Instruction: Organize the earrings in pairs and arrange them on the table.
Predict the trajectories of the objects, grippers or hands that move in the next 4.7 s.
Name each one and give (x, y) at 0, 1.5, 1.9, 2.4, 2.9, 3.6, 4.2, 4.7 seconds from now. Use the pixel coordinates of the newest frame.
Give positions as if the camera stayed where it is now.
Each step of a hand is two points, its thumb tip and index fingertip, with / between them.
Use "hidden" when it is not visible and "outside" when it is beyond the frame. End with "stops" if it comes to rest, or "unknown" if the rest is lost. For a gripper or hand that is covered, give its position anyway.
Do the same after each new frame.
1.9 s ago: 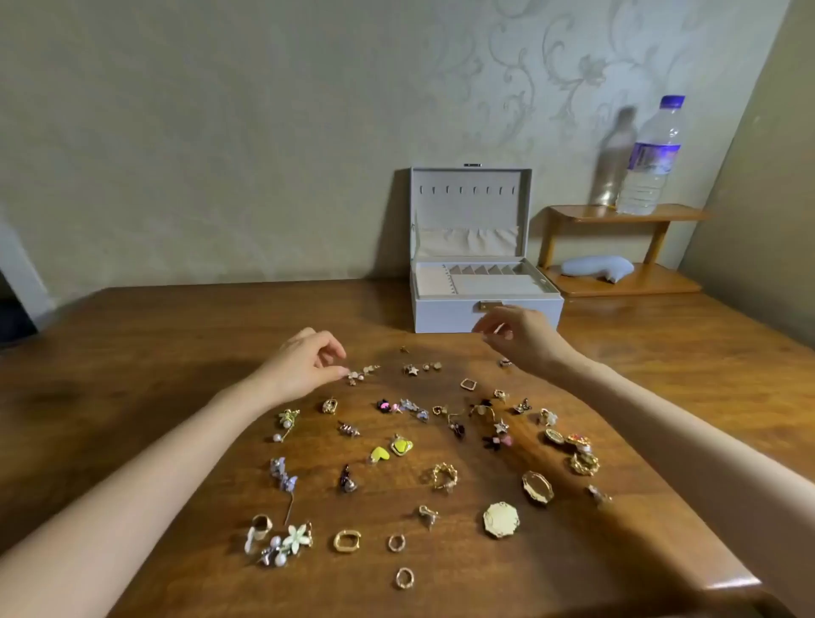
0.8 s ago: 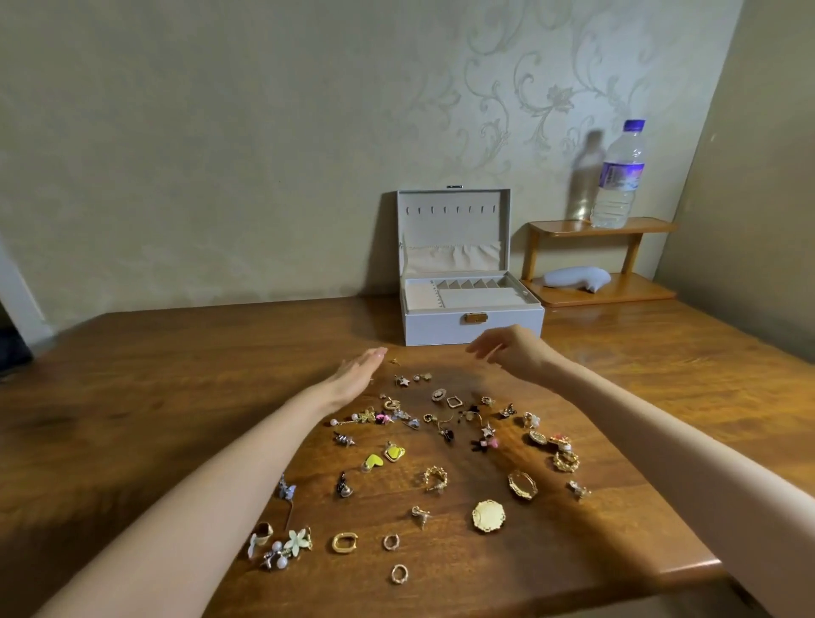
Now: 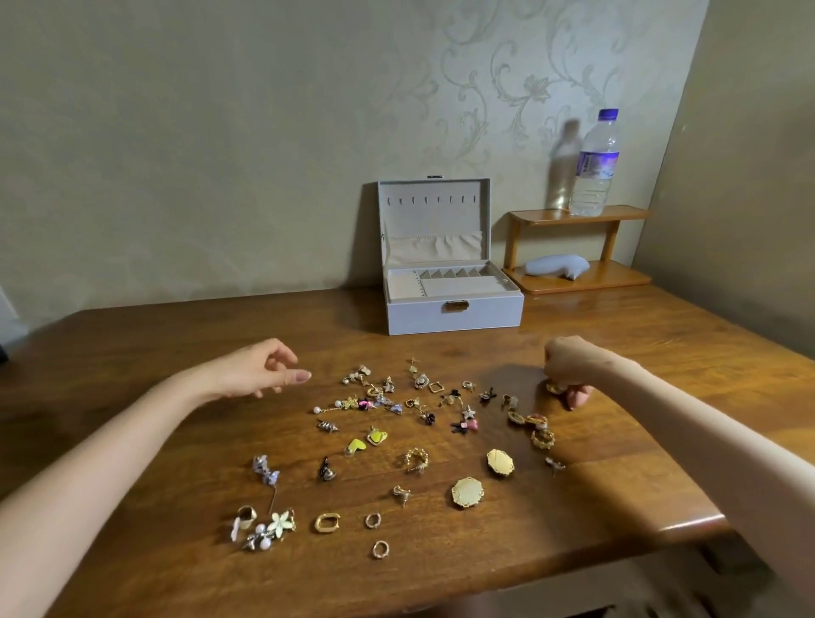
pink oval earring with gold back: (467, 492) (467, 492) (467, 492) (467, 492) (467, 492) (470, 487) (339, 363) (372, 397)
pink oval earring with gold back: (499, 463) (499, 461) (499, 459) (476, 460) (439, 452) (437, 391) (435, 349) (427, 373)
textured gold hoop earring: (542, 440) (484, 450) (452, 448) stops
gold hoop earring with white bow: (242, 521) (241, 527) hidden hidden hidden hidden (336, 494) (336, 494)
white flower pearl earring: (278, 525) (278, 525) (314, 496) hidden hidden hidden (361, 491) (361, 491)
gold oblong hoop earring: (327, 522) (327, 522) (333, 518) (377, 468) hidden hidden (377, 469) (377, 469)
small sparkly hoop earring: (381, 549) (381, 549) (381, 549) (382, 551) (407, 497) stops
left hand: (310, 380)/(298, 363) (262, 528)/(256, 470) (334, 535)/(316, 476) (392, 559)/(366, 467) (434, 456)/(405, 430) (468, 494)/(457, 473) (349, 348)/(352, 364) (377, 378)/(378, 395)
right hand: (557, 371)/(557, 380) (482, 397)/(479, 403) (516, 396)/(517, 395) (480, 418)/(481, 426) (470, 452)/(453, 440) (447, 442)/(442, 438) (435, 351)/(433, 350) (432, 374)/(425, 377)

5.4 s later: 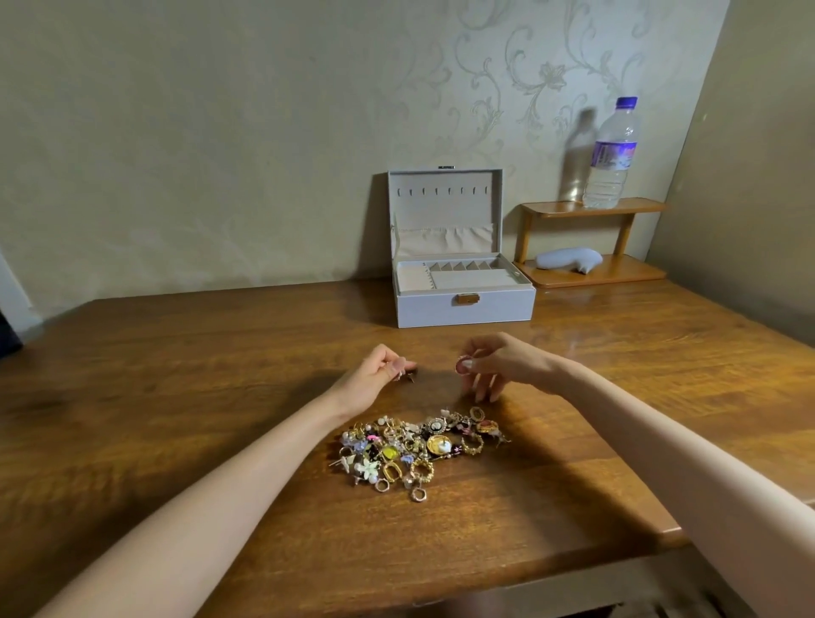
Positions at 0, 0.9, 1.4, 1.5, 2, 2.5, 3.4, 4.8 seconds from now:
pink oval earring with gold back: (400, 370) (385, 389) (386, 375) stops
pink oval earring with gold back: (465, 366) (425, 387) (409, 372) stops
round gold earring with coral center: (439, 445) (439, 445) (439, 445) (439, 445) (439, 445) (438, 423) (435, 390) (434, 379)
round gold earring with coral center: (489, 429) (489, 429) (489, 429) (489, 429) (489, 429) (493, 430) (472, 383) (452, 375)
left hand: (402, 363)/(403, 377) (397, 377)/(395, 362) (388, 371)/(387, 358) (390, 372)/(390, 360) (437, 423)/(422, 410) (457, 451)/(449, 430) (442, 385)/(438, 372) (407, 423)/(413, 404)
right hand: (466, 368)/(460, 371) (427, 376)/(413, 382) (412, 379)/(405, 363) (410, 379)/(401, 363) (438, 398)/(434, 391) (488, 460)/(475, 435) (467, 386)/(463, 379) (463, 365)/(454, 358)

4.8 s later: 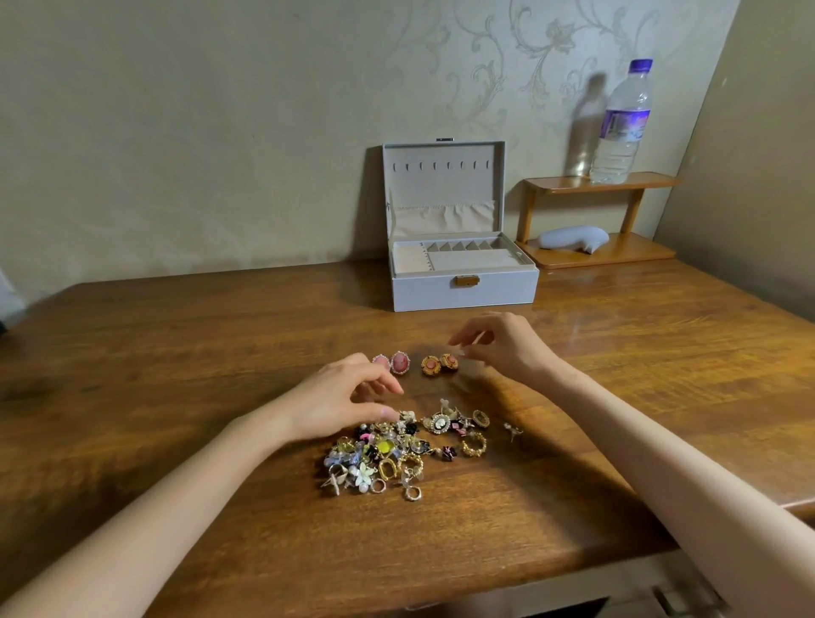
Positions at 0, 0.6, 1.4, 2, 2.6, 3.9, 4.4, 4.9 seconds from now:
textured gold hoop earring: (411, 465) (411, 465) (411, 465) (411, 465) (411, 465) (412, 488) (404, 420) (408, 403)
textured gold hoop earring: (474, 443) (474, 443) (474, 443) (474, 443) (487, 457) (475, 417) (470, 402) (469, 397)
black and white cameo earring: (441, 423) (441, 423) (441, 423) (435, 456) (426, 460) stops
left hand: (402, 413)/(408, 393) (397, 457)/(400, 429) (393, 415)/(403, 412) (438, 446)/(441, 447) (424, 425)/(428, 412) (416, 496)/(439, 475) (413, 438)/(414, 410) (422, 411)/(418, 386)
right hand: (461, 351)/(452, 344) (451, 363)/(454, 349) (447, 421)/(440, 410) (504, 479)/(478, 440) (486, 470)/(478, 438) (472, 431)/(461, 412) (467, 419)/(456, 391) (468, 408)/(459, 383)

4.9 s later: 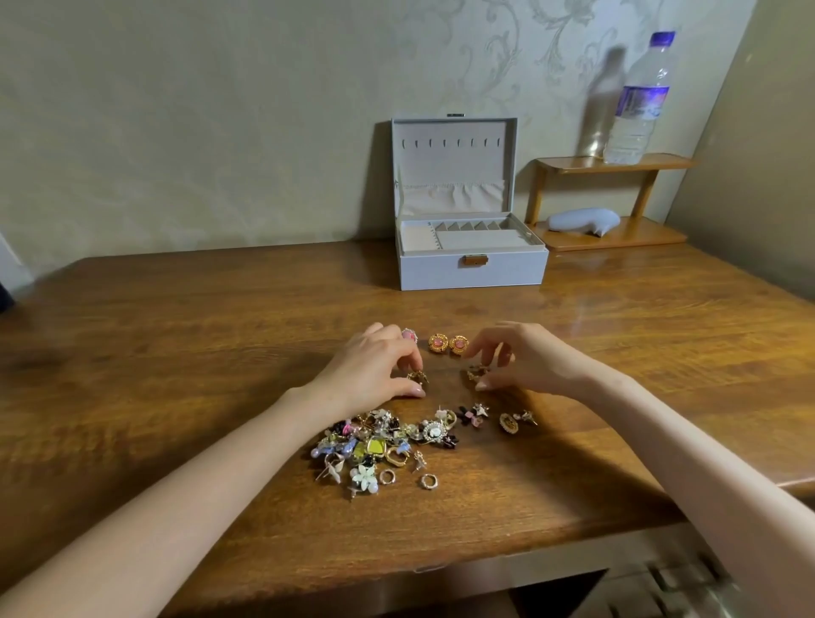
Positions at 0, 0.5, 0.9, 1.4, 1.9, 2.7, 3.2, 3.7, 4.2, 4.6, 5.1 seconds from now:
pink oval earring with gold back: (390, 344) (390, 346) (382, 351) (374, 354) stops
pink oval earring with gold back: (409, 336) (408, 341) (402, 349) (395, 353) stops
round gold earring with coral center: (438, 343) (439, 344) (434, 346) (420, 350) stops
round gold earring with coral center: (458, 344) (457, 344) (450, 345) (439, 347) stops
textured gold hoop earring: (415, 380) (419, 382) (419, 382) (419, 382) (432, 376) (477, 347) stops
textured gold hoop earring: (476, 375) (477, 373) (477, 373) (477, 373) (479, 367) (497, 346) stops
black and white cameo earring: (433, 431) (433, 431) (433, 431) (433, 431) (433, 431) (433, 431) (433, 431) (433, 431) (433, 431) (433, 431) (420, 449)
black and white cameo earring: (508, 423) (508, 423) (508, 423) (508, 423) (508, 423) (508, 423) (508, 423) (501, 414) (494, 406) (495, 399) (486, 395)
left hand: (429, 387)/(426, 363) (412, 337)/(416, 325) (407, 351)/(414, 340) (402, 342)/(402, 329) (444, 385)/(437, 361) (485, 347)/(479, 329) (451, 364)/(454, 360) (448, 427)/(457, 413) (432, 418)/(441, 411) (406, 420)/(397, 415) (436, 455)/(435, 442)
right hand: (475, 385)/(467, 360) (445, 354)/(442, 330) (440, 357)/(434, 338) (441, 355)/(436, 330) (472, 377)/(478, 356) (503, 349)/(492, 335) (508, 412)/(500, 386) (496, 426)/(486, 405) (490, 398)/(480, 396) (488, 407)/(474, 399) (483, 401)/(468, 391)

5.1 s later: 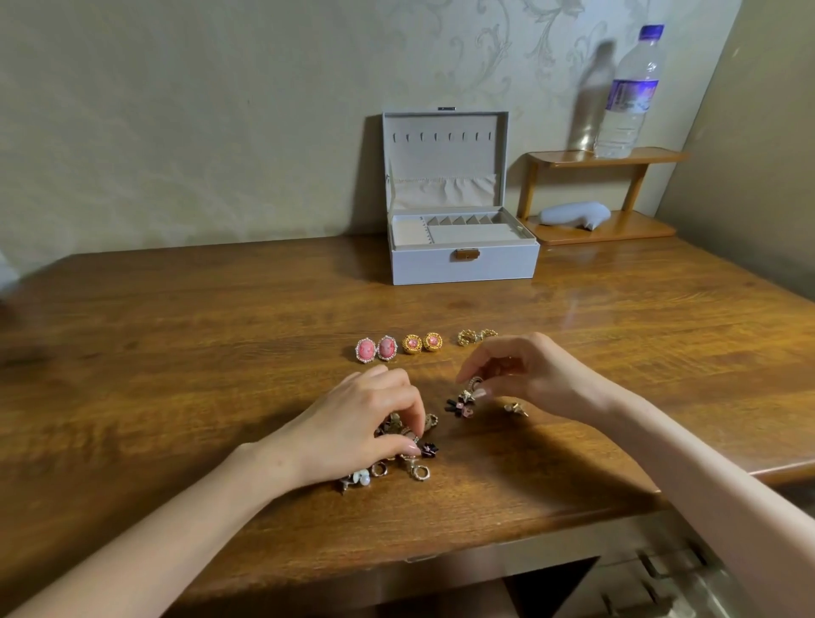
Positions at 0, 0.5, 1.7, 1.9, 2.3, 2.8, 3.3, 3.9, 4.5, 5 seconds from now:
black and white cameo earring: (410, 440) (396, 399) (368, 375) stops
black and white cameo earring: (476, 386) (445, 385) (392, 373) (399, 371) (386, 367) stops
gold hoop earring with white bow: (324, 461) (324, 461) (324, 461) (324, 461) (324, 461) (324, 461) (324, 461) (328, 474) (338, 469) (363, 423)
left hand: (427, 446)/(426, 433) (405, 406)/(413, 400) (373, 373)/(373, 358) (371, 378)/(374, 357) (367, 371)/(372, 348) (365, 384)/(367, 370) (358, 416)/(369, 400) (332, 484)/(338, 457) (347, 483)/(342, 468) (365, 440)/(353, 430)
right hand: (473, 393)/(459, 383) (441, 392)/(430, 378) (388, 375)/(383, 362) (410, 383)/(392, 359) (393, 374)/(381, 352) (409, 383)/(401, 368) (416, 422)/(415, 407) (421, 420)/(412, 410) (418, 409)/(415, 397) (424, 402)/(415, 393)

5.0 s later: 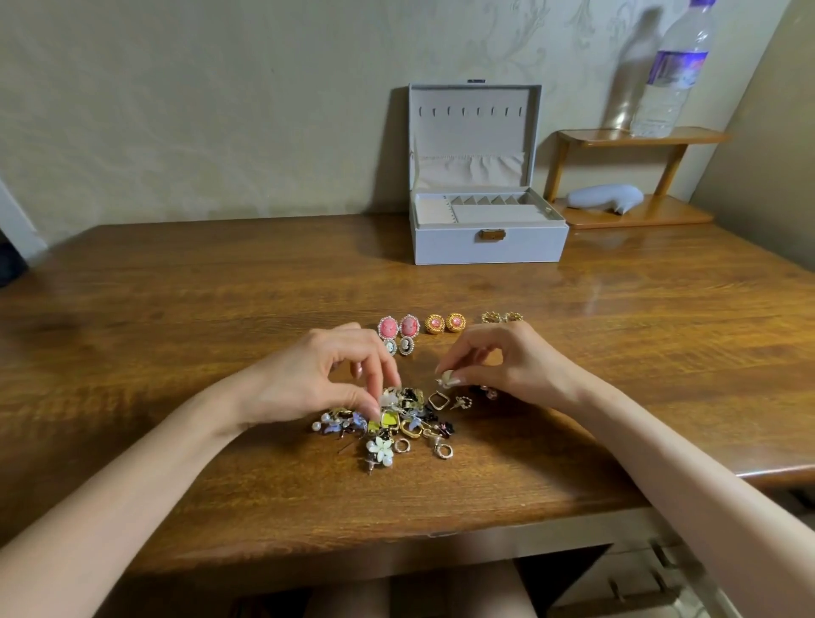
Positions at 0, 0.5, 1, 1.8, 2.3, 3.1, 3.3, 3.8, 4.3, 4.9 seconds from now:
gold hoop earring with white bow: (388, 399) (430, 360) (443, 352) (442, 348) (442, 348) (442, 348) (442, 348) (442, 348) (442, 348) hidden
gold hoop earring with white bow: (447, 380) (462, 348) (478, 349) (462, 346) (462, 346) (462, 346) (462, 346) (462, 346) hidden hidden
blue flower dangle earring: (344, 424) (344, 424) (344, 424) (344, 424) (344, 424) (336, 440) (327, 444) (315, 438) (315, 438) (323, 433)
magenta bead earring: (361, 399) (361, 399) (361, 399) (361, 399) (361, 399) (345, 407) (342, 405) (330, 402) (318, 403) (318, 403)
left hand: (391, 415)/(379, 406) (433, 374)/(423, 361) (451, 350)/(444, 340) (432, 346)/(433, 336) (387, 376)/(393, 373) (369, 434)/(379, 403) (362, 436)/(376, 385) (367, 406)/(368, 404) (335, 383)/(353, 377) (337, 447)/(338, 423)
right hand: (448, 382)/(439, 372) (458, 348)/(459, 342) (468, 335)/(473, 337) (502, 345)/(491, 330) (514, 395)/(496, 369) (454, 412)/(436, 387) (454, 412)/(436, 386) (448, 402)/(435, 386) (437, 383)/(428, 371) (419, 420)/(421, 398)

